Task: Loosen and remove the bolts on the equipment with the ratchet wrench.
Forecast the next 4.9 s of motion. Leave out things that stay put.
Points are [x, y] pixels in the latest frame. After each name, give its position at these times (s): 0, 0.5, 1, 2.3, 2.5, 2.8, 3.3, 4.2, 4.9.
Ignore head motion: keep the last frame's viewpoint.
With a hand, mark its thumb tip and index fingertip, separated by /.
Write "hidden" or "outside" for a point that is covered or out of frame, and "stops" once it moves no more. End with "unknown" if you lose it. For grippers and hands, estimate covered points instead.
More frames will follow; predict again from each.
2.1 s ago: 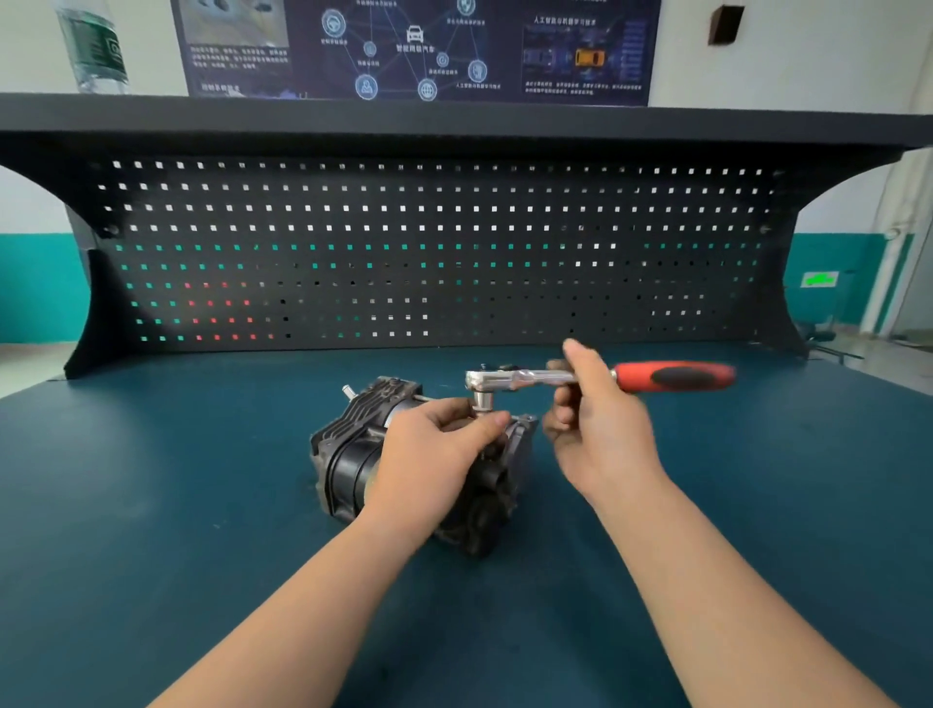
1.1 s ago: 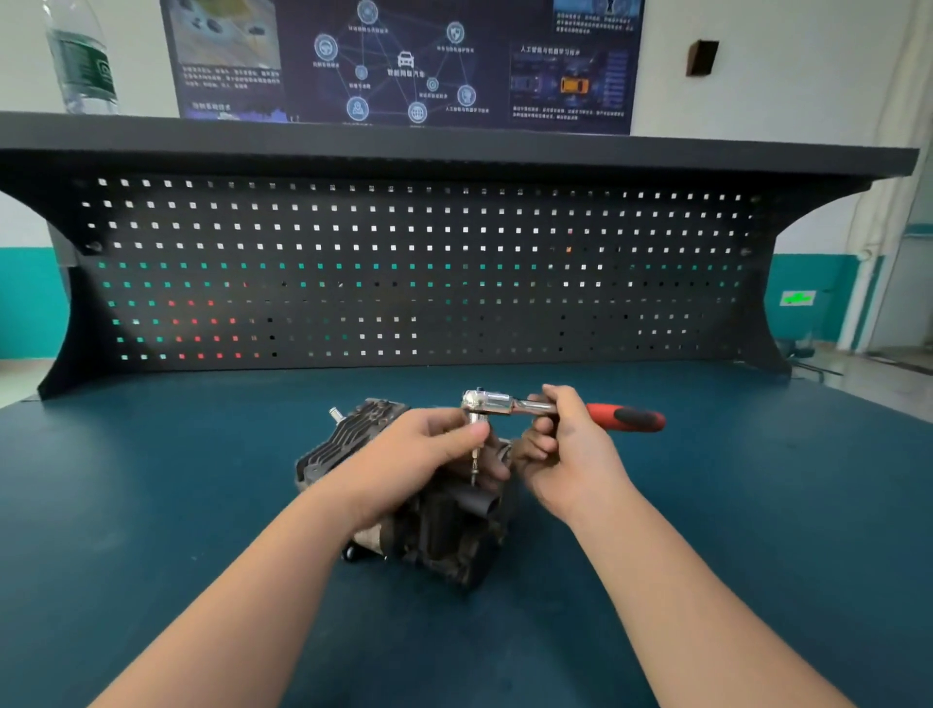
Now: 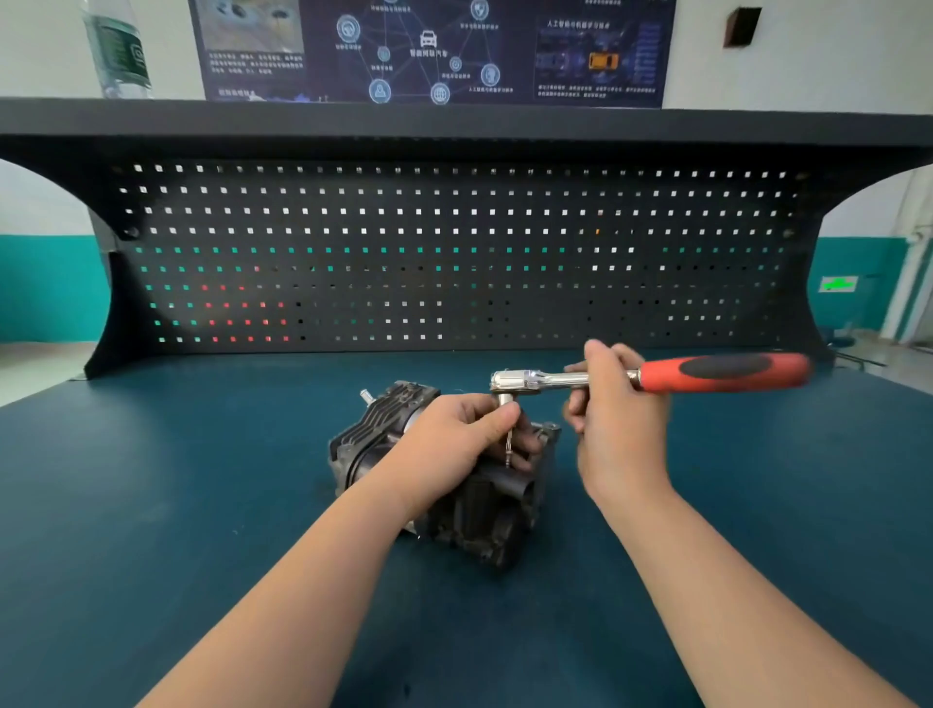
red-handled ratchet wrench: [641, 377] [609, 385] [637, 400] [584, 479] [630, 383] [627, 431] [658, 406] [633, 401] [636, 404]
left hand: [519, 407]/[530, 435] [519, 412]/[539, 425] [517, 414]/[537, 418] [520, 422]/[518, 420] [530, 412]/[537, 416] [521, 422]/[529, 424] [522, 455]/[528, 401] [520, 409]/[527, 416] [525, 419]/[529, 407]
right hand: [590, 342]/[582, 378] [575, 356]/[574, 376] [539, 338]/[567, 401] [506, 364]/[553, 422] [586, 352]/[573, 369] [542, 350]/[570, 405] [588, 345]/[571, 394] [568, 372]/[587, 388] [534, 352]/[548, 403]

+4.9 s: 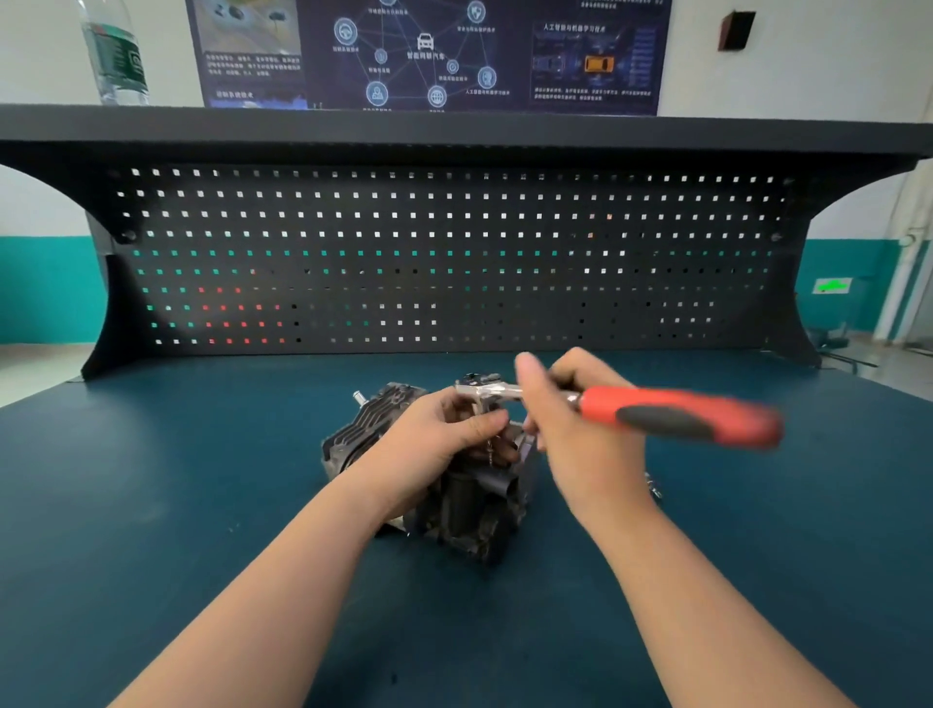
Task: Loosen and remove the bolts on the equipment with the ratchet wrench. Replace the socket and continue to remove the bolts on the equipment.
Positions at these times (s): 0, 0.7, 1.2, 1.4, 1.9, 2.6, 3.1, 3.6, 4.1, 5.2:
red-handled ratchet wrench: [612, 406] [592, 424] [581, 423] [612, 377] [544, 485] [632, 385] [611, 390] [630, 385] [737, 414] [668, 415]
short chrome bit socket: [485, 410] [489, 406] [491, 403] [484, 405] [489, 408] [495, 411] [498, 410] [502, 377] [628, 360] [588, 419]
small silver bolt: [490, 454] [487, 456] [492, 456] [492, 457] hidden hidden hidden [493, 435] hidden [602, 450]
left hand: [510, 420]/[515, 409] [501, 418]/[514, 421] [517, 406]/[527, 420] [506, 417]/[527, 414] [502, 431]/[511, 441] [508, 451]/[502, 429] [520, 454]/[499, 431] [516, 418]/[501, 411] [553, 366]/[561, 362] [550, 414]/[524, 418]
right hand: [516, 357]/[530, 405] [495, 363]/[530, 402] [517, 349]/[535, 404] [525, 333]/[546, 391] [496, 366]/[526, 430] [567, 337]/[553, 368] [557, 360]/[575, 381] [574, 345]/[587, 369] [699, 362]/[701, 381] [627, 386]/[633, 413]

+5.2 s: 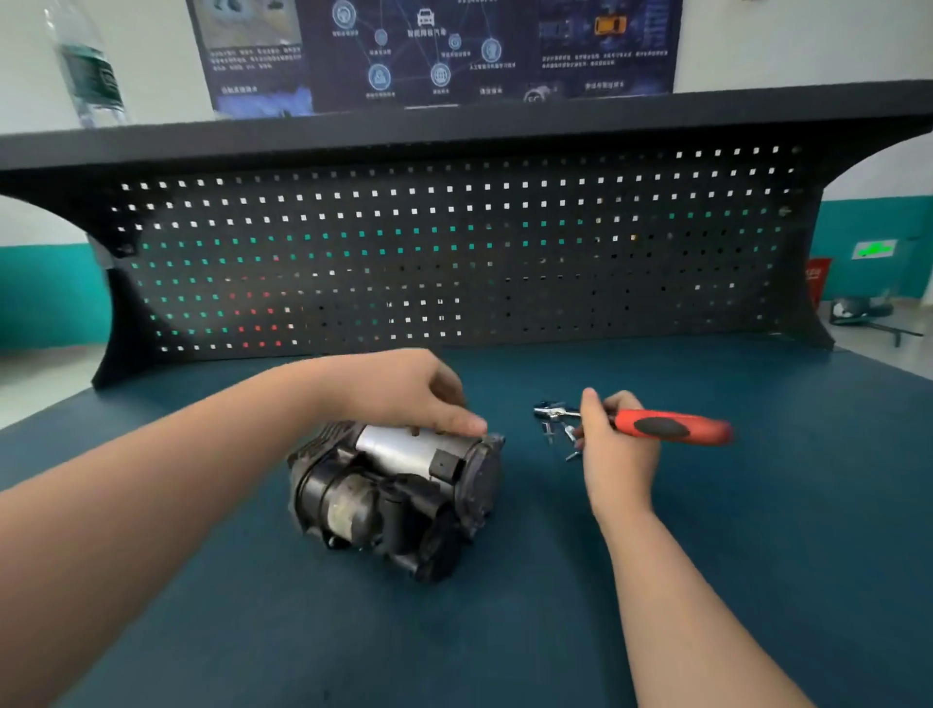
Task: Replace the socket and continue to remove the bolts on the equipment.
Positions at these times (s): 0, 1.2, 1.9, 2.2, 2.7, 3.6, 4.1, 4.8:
red-handled ratchet wrench: [630, 422] [712, 436] [697, 439] [665, 424] [549, 390] [540, 516] [545, 513] [575, 513]
short chrome bit socket: [550, 426] [599, 408] [588, 418] [564, 380] [542, 389] [487, 412] [479, 409] [416, 400]
left hand: [490, 432]/[467, 434] [525, 407]/[524, 390] [541, 367]/[514, 375] [613, 315]/[585, 354] [492, 358]/[500, 392] [480, 383]/[480, 435] [467, 383]/[474, 433] [426, 387]/[425, 398]
right hand: [590, 391]/[594, 420] [676, 405]/[680, 420] [661, 405]/[667, 419] [625, 379]/[632, 395] [541, 360]/[545, 384] [512, 381]/[505, 454] [502, 374]/[511, 441] [556, 485]/[553, 482]

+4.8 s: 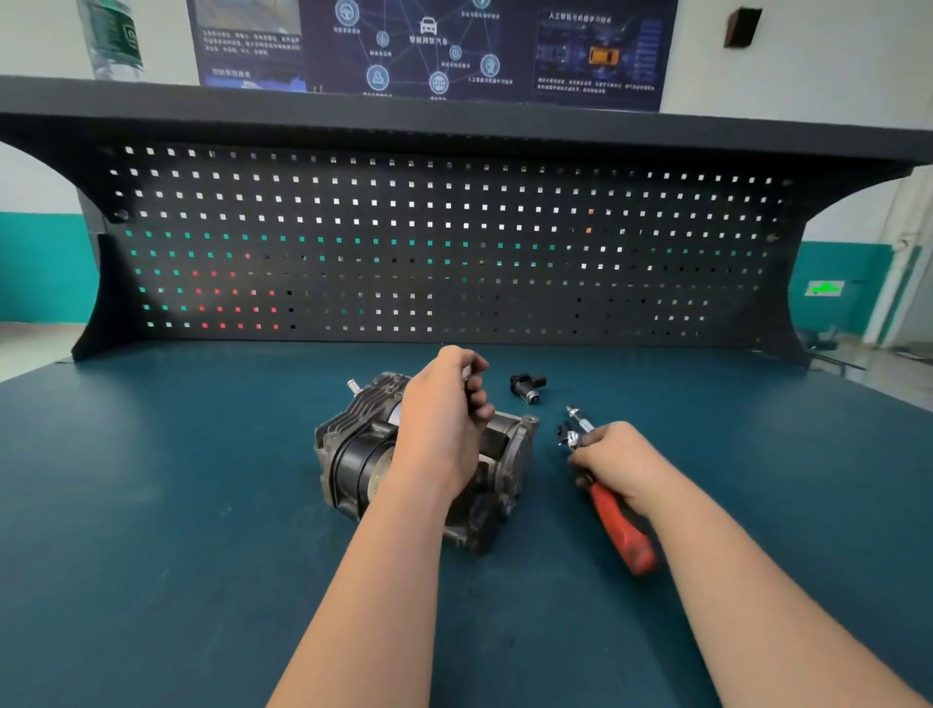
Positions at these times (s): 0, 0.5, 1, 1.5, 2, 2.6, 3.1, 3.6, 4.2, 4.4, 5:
short chrome bit socket: [466, 374] [462, 358] [476, 347] [494, 359] [506, 360] hidden hidden [553, 414] stops
long chrome extension bar with bit: [580, 423] [599, 438] [614, 417] [562, 364] [597, 369] [662, 382] [686, 400] [619, 417] [565, 465] [553, 449] hidden
left hand: [475, 363]/[478, 372] [464, 353]/[479, 372] [467, 347]/[485, 343] [482, 348]/[496, 366] [498, 349]/[512, 364] [573, 408]/[571, 410] [559, 415]/[560, 416] [529, 344]/[527, 358] [386, 520]/[378, 407] [387, 527]/[379, 412] [376, 520]/[365, 414]
right hand: [579, 471]/[579, 468] [600, 426]/[609, 436] [625, 434]/[637, 448] [549, 371]/[541, 359] [589, 352]/[571, 373] [666, 358]/[632, 361] [687, 381]/[674, 389] [579, 388]/[599, 396] [563, 454]/[550, 431] [566, 459]/[549, 446] [489, 407]/[506, 388]

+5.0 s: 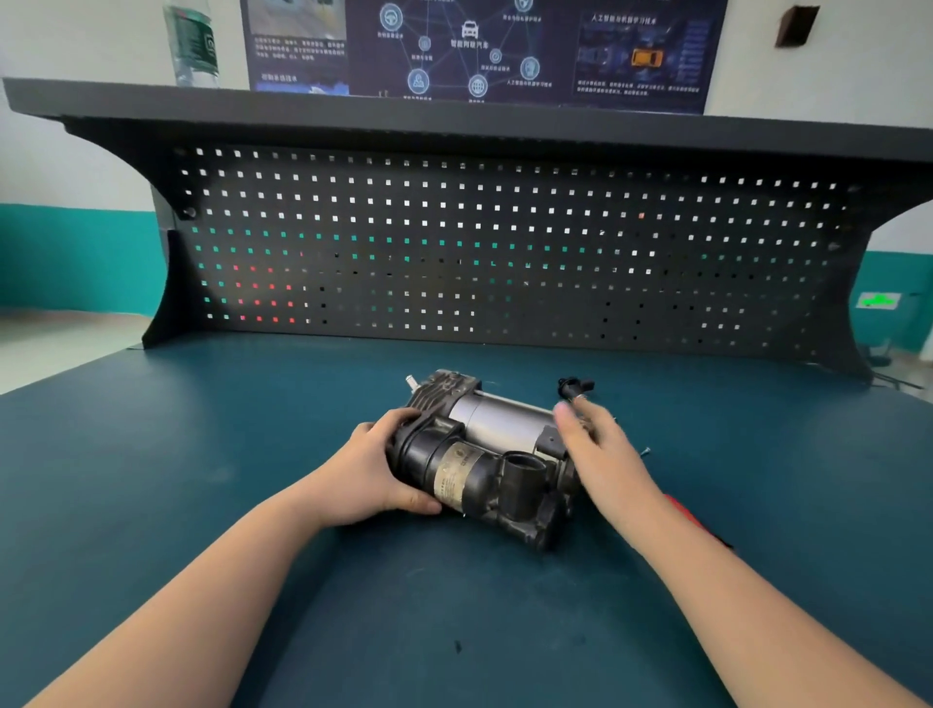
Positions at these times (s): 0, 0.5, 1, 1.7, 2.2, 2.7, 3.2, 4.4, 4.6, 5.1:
black and silver air compressor: [485, 457] [475, 459] [450, 446] [456, 441] [452, 427] [442, 424] [446, 429] [448, 431] [451, 429] [438, 430]
long chrome extension bar with bit: hidden hidden hidden [583, 503] [594, 468] [601, 365] [570, 387] [565, 385] [568, 385] [608, 333]
left hand: [440, 512]/[428, 409] [427, 499]/[411, 370] [386, 353]/[369, 344] [446, 364]/[438, 361] [418, 315]/[433, 328] [555, 375]/[535, 368] [398, 337]/[427, 342] [409, 339]/[440, 346] [411, 334]/[441, 341] [624, 317]/[644, 324]
right hand: [554, 408]/[566, 390] [534, 430]/[549, 420] [516, 404]/[512, 443] [576, 403]/[587, 431] [580, 452]/[599, 468] [607, 345]/[603, 354] [613, 365]/[617, 379] [609, 367]/[603, 378] [607, 370]/[601, 378] [663, 326]/[653, 338]

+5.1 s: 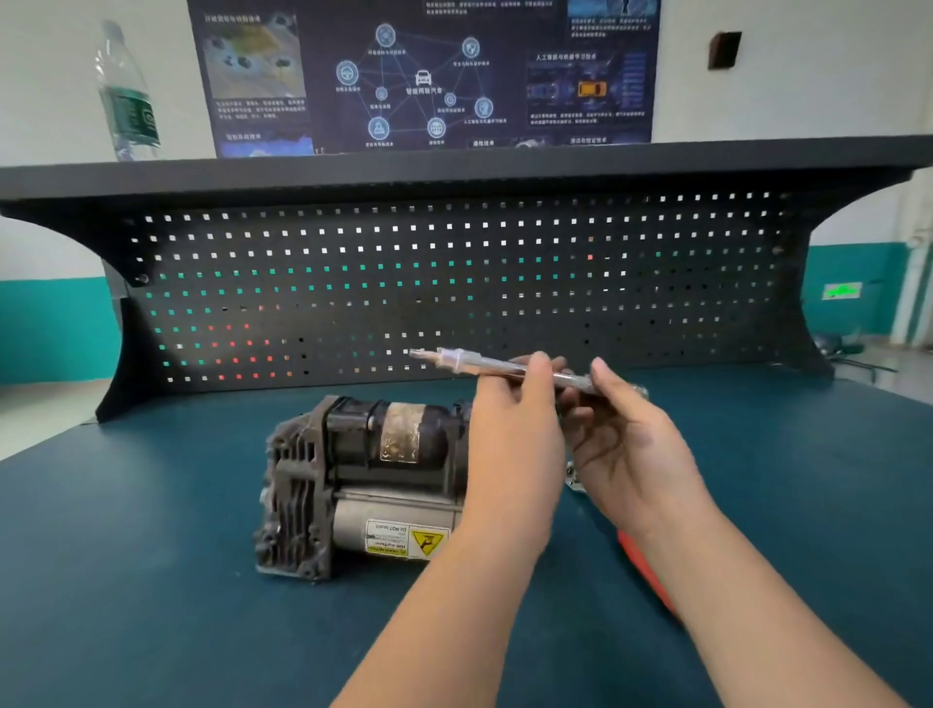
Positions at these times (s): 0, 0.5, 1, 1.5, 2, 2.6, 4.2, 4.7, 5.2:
red-handled ratchet wrench: [630, 543] [627, 540] [558, 499] [563, 496] [576, 519] [585, 518] [676, 435] [637, 504] [648, 430]
long chrome extension bar with bit: [528, 374] [439, 391] [432, 368] [431, 369] [429, 368] [435, 370] [560, 383] [549, 388] [529, 443]
left hand: [543, 355]/[564, 361] [447, 364]/[448, 363] [437, 346]/[449, 351] [435, 345]/[441, 352] [432, 345]/[431, 357] [444, 348]/[443, 356] [577, 362]/[603, 372] [586, 378]/[594, 375] unknown
right hand: [588, 358]/[577, 373] [585, 500]/[602, 505] [578, 357]/[547, 407] [573, 364]/[545, 411] [594, 346]/[546, 414] [573, 354]/[568, 425] [742, 323]/[670, 370] [798, 461]/[706, 516] [628, 449]/[615, 462]

